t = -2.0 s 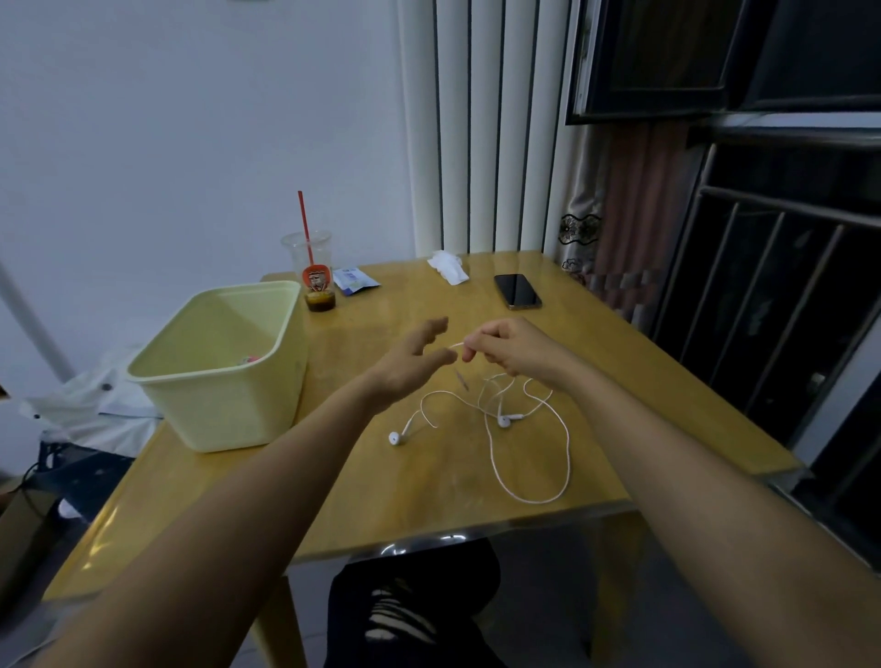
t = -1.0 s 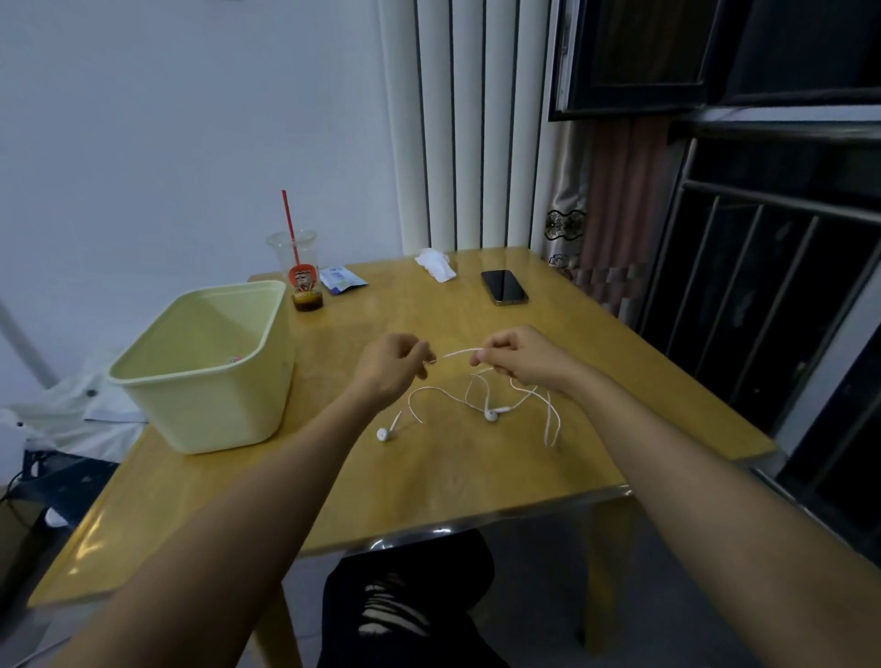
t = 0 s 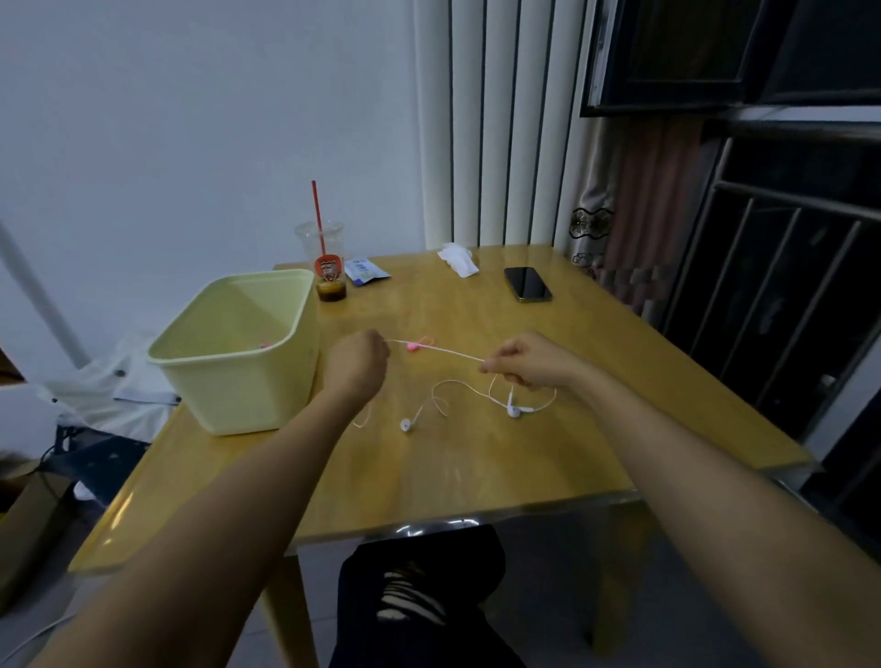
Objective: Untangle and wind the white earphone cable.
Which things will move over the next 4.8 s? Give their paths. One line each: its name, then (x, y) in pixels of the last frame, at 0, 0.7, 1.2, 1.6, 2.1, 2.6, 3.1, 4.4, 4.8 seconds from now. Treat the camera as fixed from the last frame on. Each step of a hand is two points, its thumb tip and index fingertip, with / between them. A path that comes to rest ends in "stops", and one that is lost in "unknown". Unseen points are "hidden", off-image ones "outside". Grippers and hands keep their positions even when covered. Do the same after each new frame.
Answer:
white wired earphones: (465, 372) (468, 399) (473, 337) (522, 395) (471, 315) (493, 358) (463, 332) (482, 385) (460, 397)
left hand: (378, 342)/(383, 355) (467, 355)/(479, 346) (439, 333)/(449, 340) (484, 338)/(483, 292) (408, 304)/(425, 314) (479, 332)/(485, 349) (421, 323)/(425, 328) (465, 306)/(475, 315) (455, 308)/(473, 310)
right hand: (483, 361)/(481, 369) (470, 350)/(471, 367) (486, 333)/(487, 353) (490, 332)/(491, 350) (538, 328)/(532, 340) (488, 333)/(478, 319) (518, 360)/(510, 376) (521, 337)/(508, 351) (479, 363)/(468, 378)

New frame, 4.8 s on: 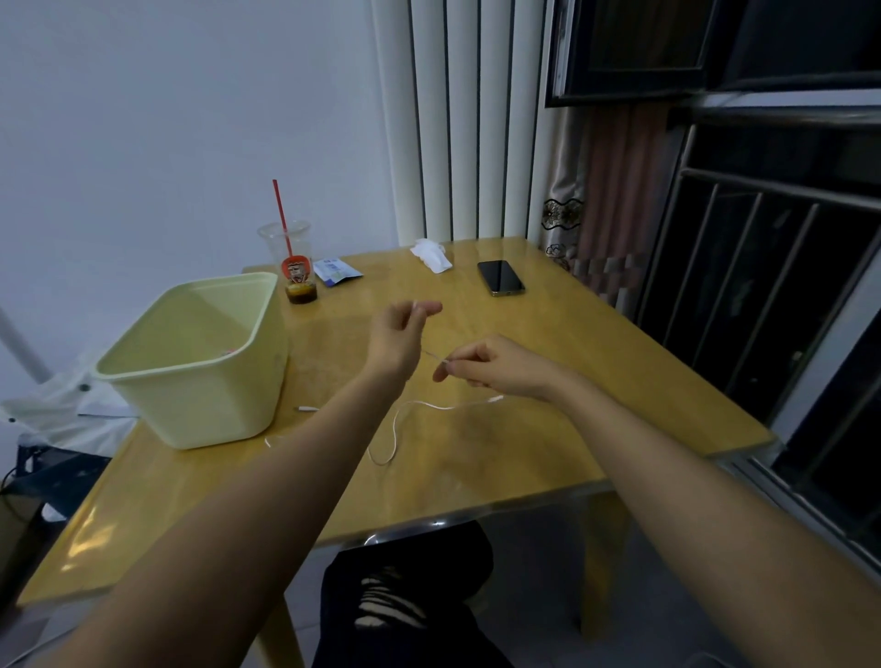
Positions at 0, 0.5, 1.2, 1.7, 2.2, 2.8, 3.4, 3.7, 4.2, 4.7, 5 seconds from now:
white wired earphones: (429, 397) (454, 409) (448, 356) (445, 347) (432, 321) (444, 323) (441, 331) (445, 353) (432, 329) (446, 349) (435, 367)
left hand: (421, 307)/(439, 308) (446, 316)/(452, 325) (449, 315)/(458, 346) (438, 309)/(445, 325) (421, 277)/(443, 294) (436, 283)/(458, 300) (435, 291)/(450, 310) (440, 308)/(450, 329) (424, 293)/(450, 307) (438, 334)/(444, 369) (432, 343)/(436, 366)
right hand: (446, 361)/(436, 377) (472, 315)/(460, 330) (478, 304)/(472, 322) (458, 351)/(459, 373) (456, 348)/(450, 367) (459, 343)/(454, 369) (465, 330)/(467, 356) (457, 357)/(467, 379) (452, 357)/(447, 380) (448, 342)/(447, 342) (444, 353)/(428, 354)

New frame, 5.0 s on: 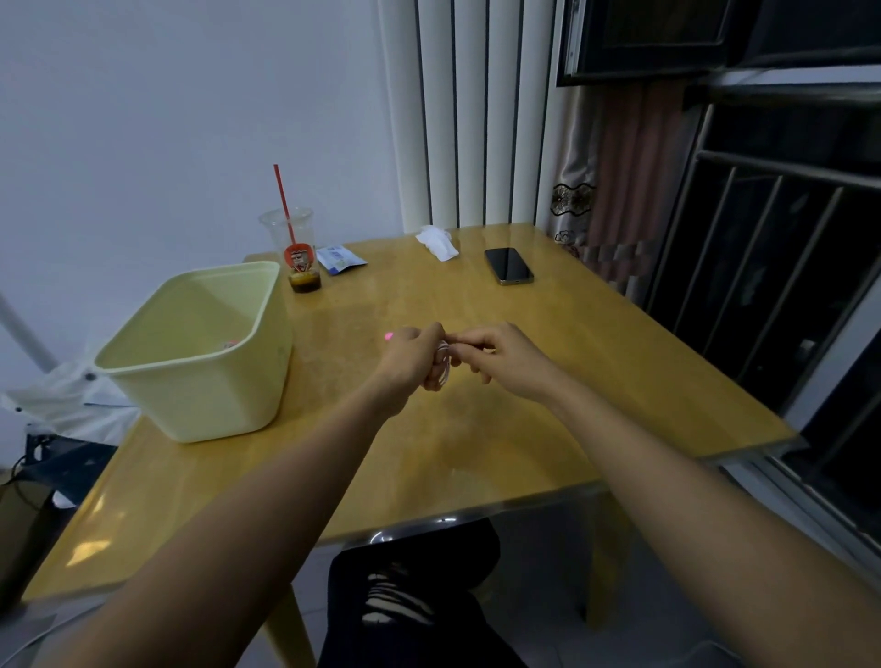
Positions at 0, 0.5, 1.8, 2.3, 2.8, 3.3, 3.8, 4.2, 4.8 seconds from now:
white wired earphones: (443, 361) (434, 345) (429, 339) (392, 365) (362, 374) (386, 348) (410, 323) (403, 325) (403, 328)
pink cable tie with round button: (390, 336) (390, 336) (390, 336) (390, 336) (390, 336) (418, 318) (427, 313) (423, 317) (423, 323)
left hand: (439, 335)/(444, 360) (428, 320)/(430, 351) (418, 315)/(434, 340) (392, 320)/(404, 367) (375, 323)/(384, 345) (386, 311)/(401, 333) (433, 310)/(431, 339) (428, 322)/(429, 341) (424, 331)/(431, 334)
right hand: (452, 346)/(435, 347) (435, 341)/(435, 355) (432, 323)/(420, 335) (402, 335)/(402, 362) (399, 328)/(390, 312) (417, 319)/(417, 318) (432, 321)/(426, 307) (433, 325)/(420, 311) (428, 330)/(425, 323)

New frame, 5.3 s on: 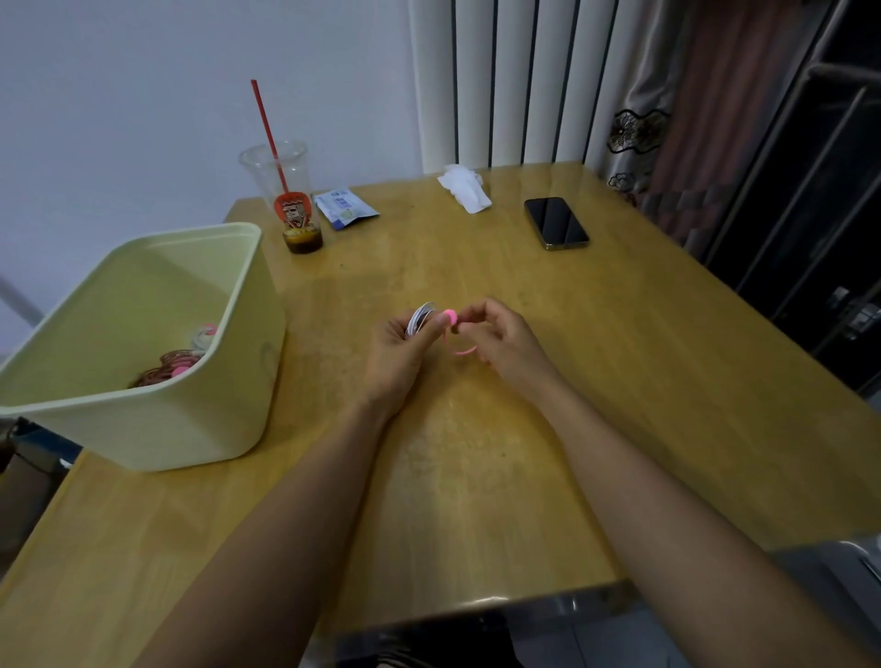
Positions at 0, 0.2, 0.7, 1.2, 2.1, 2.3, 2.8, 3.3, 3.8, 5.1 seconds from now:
white wired earphones: (420, 321) (420, 321) (441, 330) (468, 349) (478, 341) (476, 338) (470, 346) (469, 361) (455, 351) (464, 349)
pink cable tie with round button: (452, 320) (449, 318) (501, 292) (496, 305) (485, 331) (491, 328) (461, 312) (467, 332) (447, 316) (453, 315)
left hand: (454, 315)/(450, 339) (452, 317)/(457, 330) (439, 312)/(444, 336) (469, 320)/(468, 352) (470, 317)/(471, 317) (483, 326)/(480, 323) (471, 317)/(466, 325) (479, 331)/(464, 344) (457, 313)/(456, 323) (459, 316)/(466, 325)
right hand: (458, 326)/(459, 326) (445, 345)/(446, 332) (500, 305)/(502, 311) (471, 332)/(457, 338) (480, 327)/(479, 339) (483, 325)/(480, 338) (475, 325)/(462, 340) (478, 310)/(480, 297) (466, 335)/(459, 323) (464, 335)/(463, 316)

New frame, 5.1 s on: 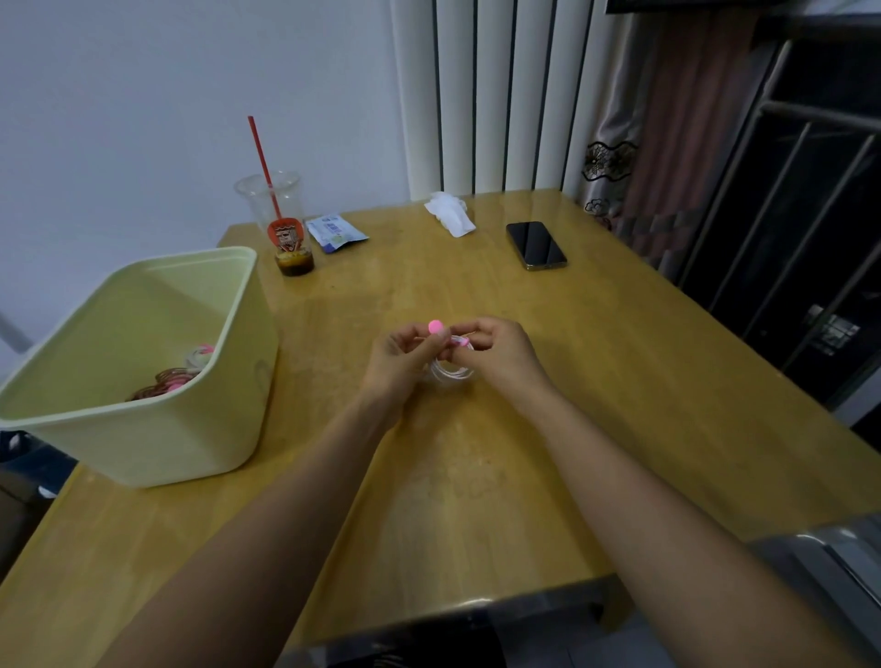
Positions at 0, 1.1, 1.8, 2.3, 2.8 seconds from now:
white wired earphones: (450, 364) (456, 384) (447, 381) (404, 388) (210, 335)
pink cable tie with round button: (438, 329) (455, 351) (450, 348) (407, 354) (183, 280)
left hand: (445, 332)/(452, 341) (460, 360)/(452, 365) (460, 357)/(439, 351) (415, 346)/(404, 349) (191, 275)/(177, 279)
right hand: (450, 350)/(449, 332) (458, 352)/(448, 346) (453, 347)/(447, 345) (442, 349)/(432, 356) (262, 364)/(256, 323)

